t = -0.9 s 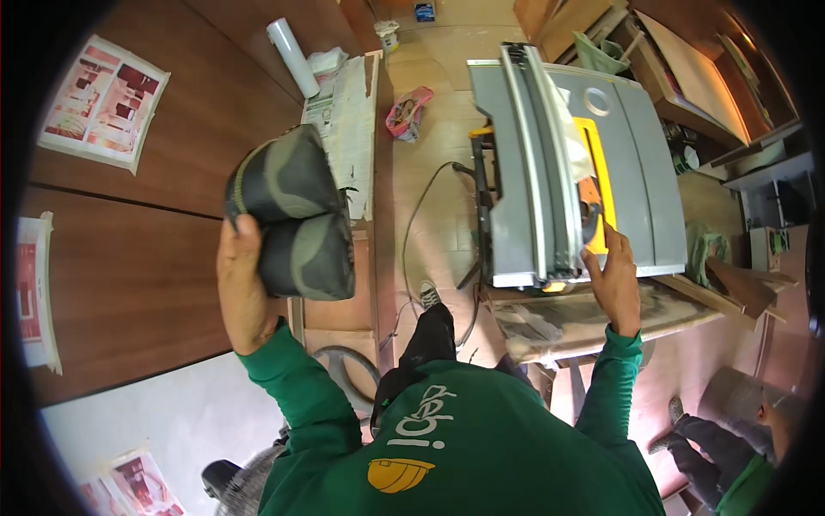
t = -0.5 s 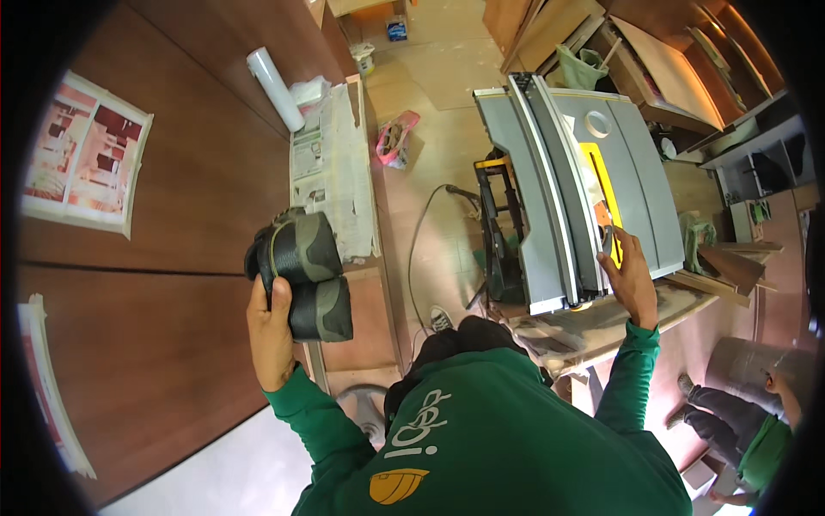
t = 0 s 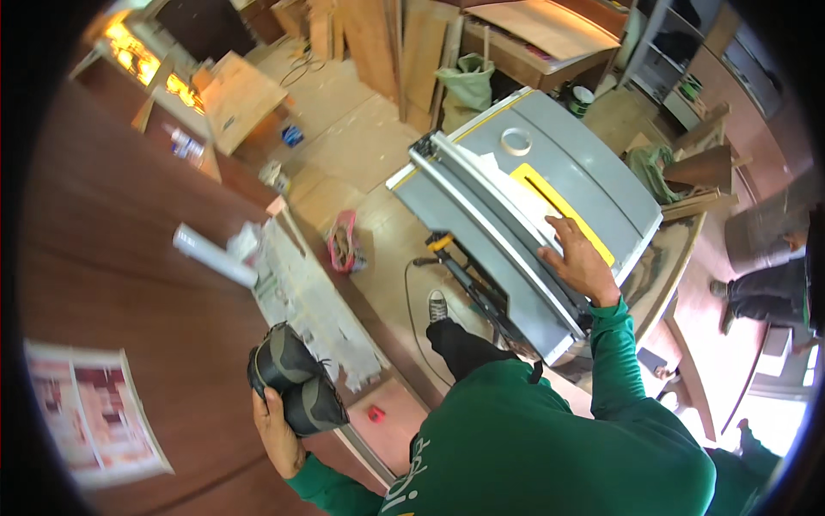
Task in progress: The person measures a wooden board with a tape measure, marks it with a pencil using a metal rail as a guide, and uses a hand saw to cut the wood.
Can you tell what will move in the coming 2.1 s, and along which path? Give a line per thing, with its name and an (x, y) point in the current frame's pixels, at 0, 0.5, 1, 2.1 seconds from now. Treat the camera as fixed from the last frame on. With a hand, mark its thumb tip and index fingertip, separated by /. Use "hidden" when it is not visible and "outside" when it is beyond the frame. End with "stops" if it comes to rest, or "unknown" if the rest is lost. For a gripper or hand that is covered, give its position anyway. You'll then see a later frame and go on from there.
pair of black and grey shoes: (297, 381) (265, 208) (300, 125) (408, 111)
left hand: (264, 387)/(266, 366) (237, 203)/(247, 196) (282, 111)/(292, 113) (378, 107)/(389, 109)
right hand: (546, 249)/(552, 219) (525, 180)/(539, 159) (520, 174)/(544, 166) (366, 102)/(394, 86)

